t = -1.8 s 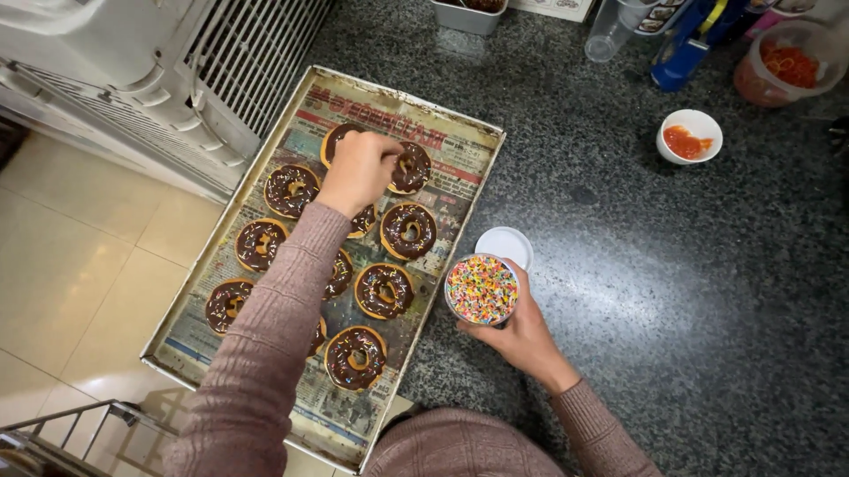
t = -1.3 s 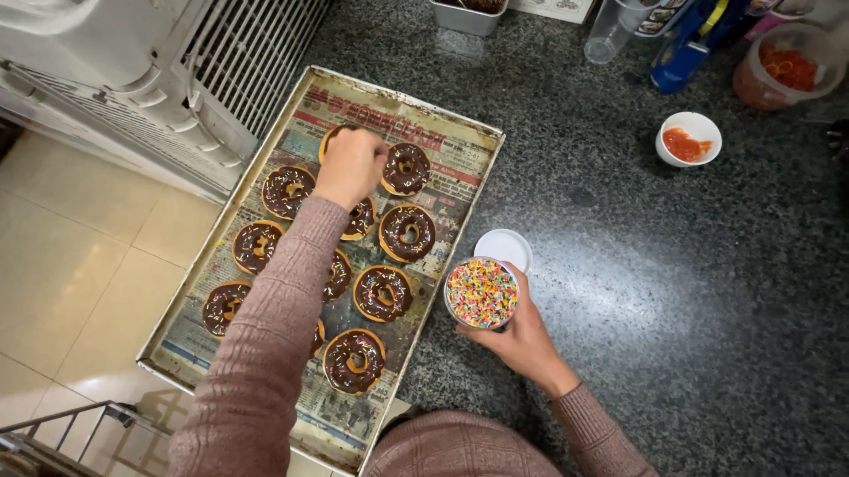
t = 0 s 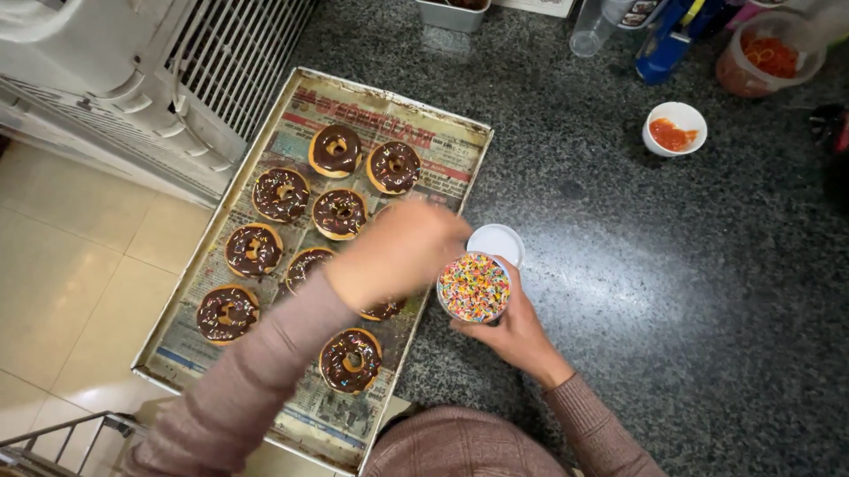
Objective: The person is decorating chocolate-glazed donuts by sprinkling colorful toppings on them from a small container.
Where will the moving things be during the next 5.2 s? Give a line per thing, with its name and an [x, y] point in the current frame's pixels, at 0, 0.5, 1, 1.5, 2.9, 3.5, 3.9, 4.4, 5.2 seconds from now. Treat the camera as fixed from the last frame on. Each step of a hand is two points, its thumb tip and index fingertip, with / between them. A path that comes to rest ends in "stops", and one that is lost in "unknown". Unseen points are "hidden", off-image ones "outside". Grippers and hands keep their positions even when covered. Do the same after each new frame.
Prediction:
sprinkles container: [474, 289] [487, 300] [474, 289] [473, 287] [474, 290] [480, 291] [480, 290] [479, 289] [498, 305]
left hand: [461, 240]/[466, 236] [480, 283]/[492, 286] [403, 139]/[409, 135] [373, 139]/[380, 136] [438, 229]/[449, 230] [333, 116]/[338, 112] [313, 115]/[319, 111] [315, 120]/[322, 116] [485, 295]/[487, 294]

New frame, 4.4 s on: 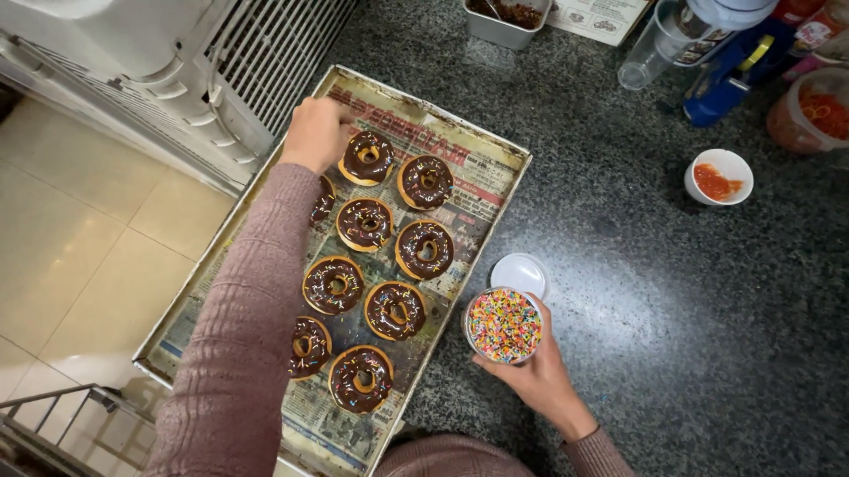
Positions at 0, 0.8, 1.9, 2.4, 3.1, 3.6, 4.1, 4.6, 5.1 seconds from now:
sprinkles container: [503, 326] [530, 359] [507, 341] [505, 339] [505, 333] [508, 332] [511, 344] [555, 392] [693, 442]
white round lid: [519, 274] [519, 274] [519, 274] [519, 274] [519, 274] [519, 274] [519, 274] [519, 274] [539, 290]
left hand: [349, 127]/[357, 123] [514, 338]/[516, 337] [368, 149]/[374, 141] [338, 149]/[345, 142] [354, 134]/[364, 124] [345, 143]/[366, 133] [336, 168]/[368, 146] [427, 233]/[452, 208] [536, 308]/[565, 263]
right hand: [478, 362]/[518, 295] [478, 363]/[523, 291] [475, 366]/[516, 295] [475, 366]/[515, 296] [476, 365]/[516, 297] [477, 364]/[517, 296] [477, 364]/[514, 295] [507, 388]/[557, 326] [590, 408]/[664, 361]

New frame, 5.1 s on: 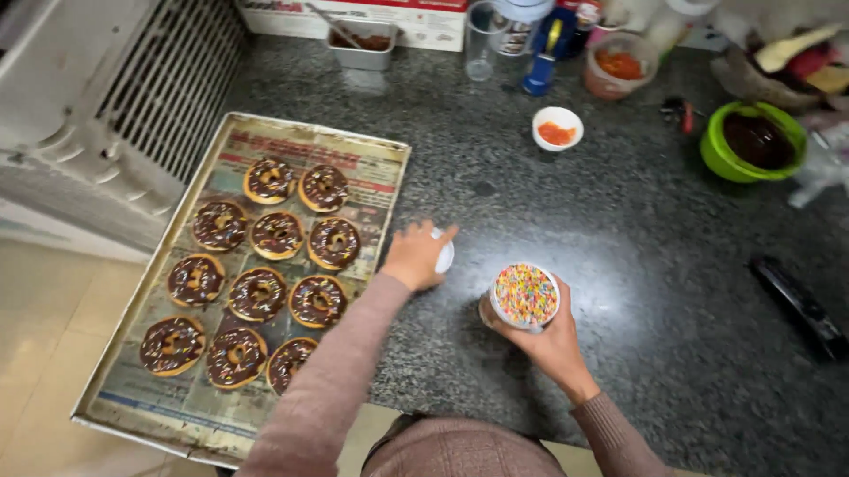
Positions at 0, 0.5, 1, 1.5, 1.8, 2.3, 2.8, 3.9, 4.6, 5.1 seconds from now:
sprinkles container: [521, 297] [589, 285] [636, 248] [628, 253] [605, 274] [600, 183] [665, 70] [545, 59] stops
white round lid: [438, 252] [526, 255] [541, 266] [540, 264] [544, 272] [568, 242] [686, 65] [673, 41] [673, 41] hidden
left hand: [442, 269]/[455, 225] [539, 284]/[497, 262] [568, 291]/[545, 240] [566, 277]/[533, 241] [553, 300]/[550, 261] [480, 260]/[471, 218] [458, 289]/[453, 268] [394, 262]/[398, 257] [399, 228]/[400, 234] [355, 252]/[350, 252]
right hand: [490, 329]/[541, 275] [495, 310]/[532, 254] [482, 313]/[513, 265] [454, 326]/[484, 286] [478, 303]/[506, 268] [512, 272]/[541, 248] [640, 106]/[703, 109] [453, 257]/[451, 252] [462, 266]/[463, 264] [438, 260]/[447, 260]

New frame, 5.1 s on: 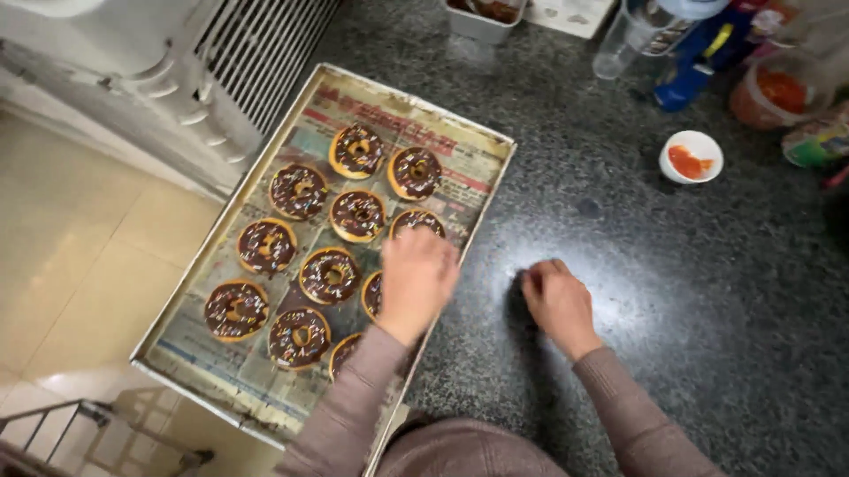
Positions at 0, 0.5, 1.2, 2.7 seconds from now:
left hand: [451, 258]/[446, 256] [400, 220]/[397, 219] [401, 214]/[396, 215] [392, 208]/[395, 216]
right hand: [525, 275]/[533, 276] [441, 215]/[445, 213] [425, 206]/[426, 207] [456, 230]/[450, 231]

